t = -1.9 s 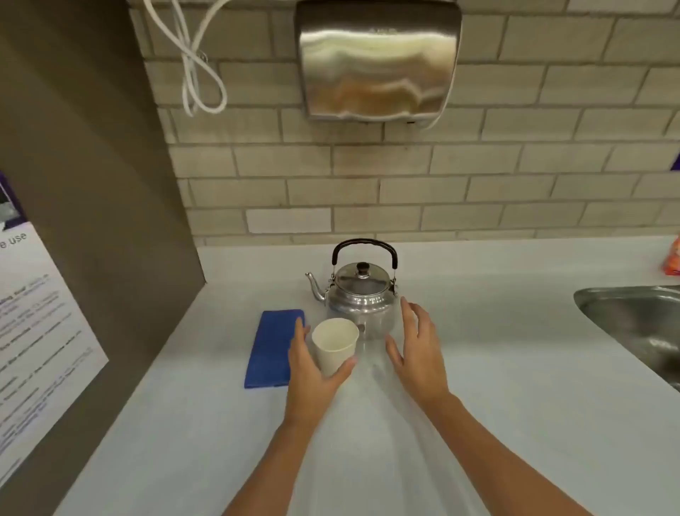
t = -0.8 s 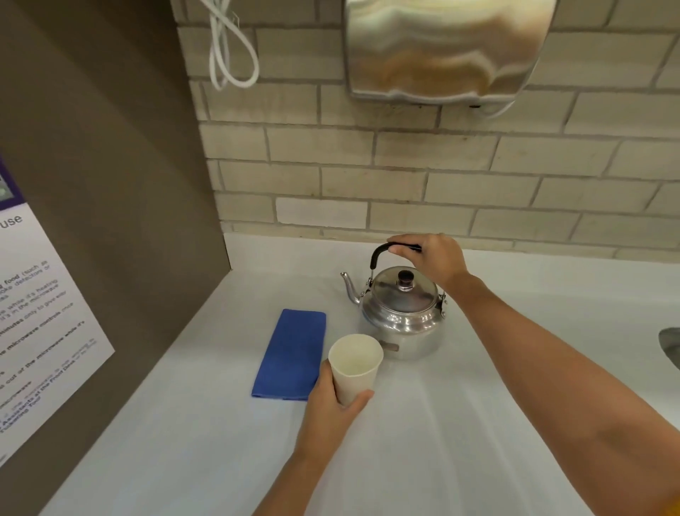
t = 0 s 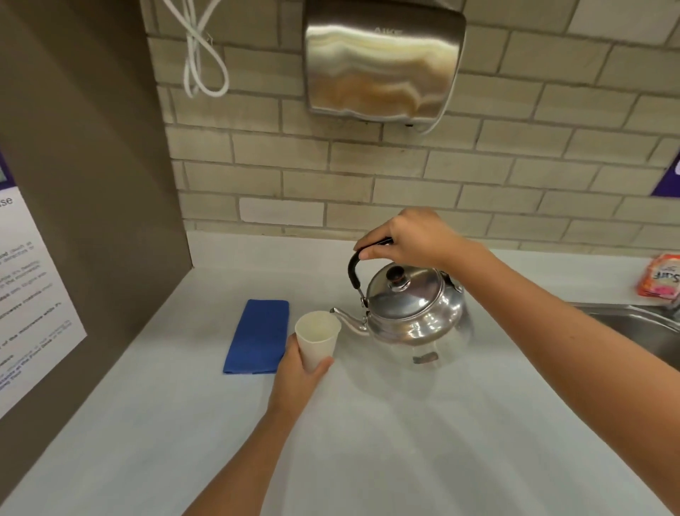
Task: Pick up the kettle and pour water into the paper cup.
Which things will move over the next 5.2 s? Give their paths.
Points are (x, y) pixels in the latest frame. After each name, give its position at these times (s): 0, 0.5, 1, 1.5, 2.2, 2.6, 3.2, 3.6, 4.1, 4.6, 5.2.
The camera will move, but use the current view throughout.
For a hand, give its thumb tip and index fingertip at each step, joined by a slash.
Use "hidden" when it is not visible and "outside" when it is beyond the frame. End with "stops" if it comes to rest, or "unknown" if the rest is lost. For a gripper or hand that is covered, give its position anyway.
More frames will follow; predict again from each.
silver kettle with black handle: (414, 310) (412, 300) (421, 295) (424, 295) (426, 294) (424, 296) (423, 294) (425, 290) (422, 293) (412, 304) (359, 283)
right hand: (359, 252)/(354, 245) (337, 260)/(333, 253) (341, 252)/(338, 246) (342, 250)/(339, 243) (344, 250)/(340, 243) (343, 253)/(341, 245) (342, 251)/(339, 242) (343, 246)/(340, 238) (342, 250)/(340, 244) (359, 251)/(353, 244) (349, 223)/(349, 220)

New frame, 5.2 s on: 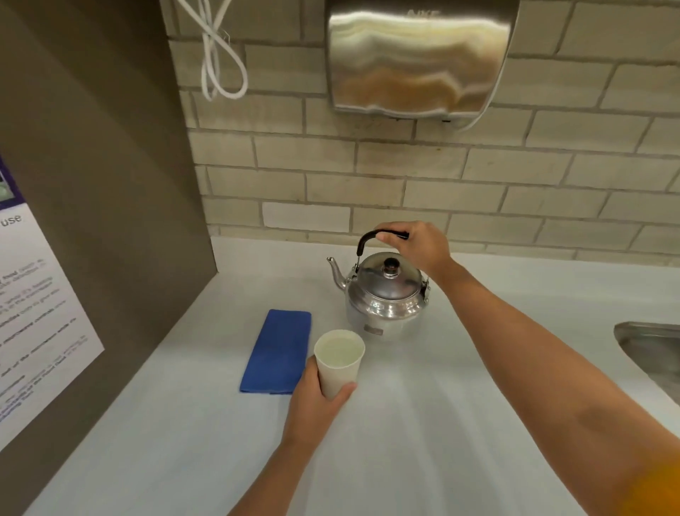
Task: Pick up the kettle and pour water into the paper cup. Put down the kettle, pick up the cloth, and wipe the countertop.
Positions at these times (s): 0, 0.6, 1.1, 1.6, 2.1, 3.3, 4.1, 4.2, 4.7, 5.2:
silver kettle with black handle: (387, 297) (375, 308) stops
folded blue cloth: (278, 351) (278, 351) (283, 351) (221, 401) (371, 494) (479, 419) (441, 367) (457, 378) (418, 439) (229, 471)
left hand: (356, 385)/(331, 354) (358, 386)/(331, 353) (282, 334)/(286, 316) (231, 391)/(237, 360) (389, 483)/(372, 432) (498, 408)/(476, 374) (455, 359)/(438, 335) (474, 369)/(455, 343) (441, 426)/(418, 390) (252, 451)/(228, 423)
right hand: (376, 232)/(376, 228) (369, 251)/(371, 236) (415, 400)/(413, 377) (417, 400)/(413, 377) (421, 418)/(416, 390) (538, 387)/(528, 363) (540, 384)/(539, 354) (536, 386)/(532, 358) (483, 403)/(482, 377) (425, 386)/(419, 370)

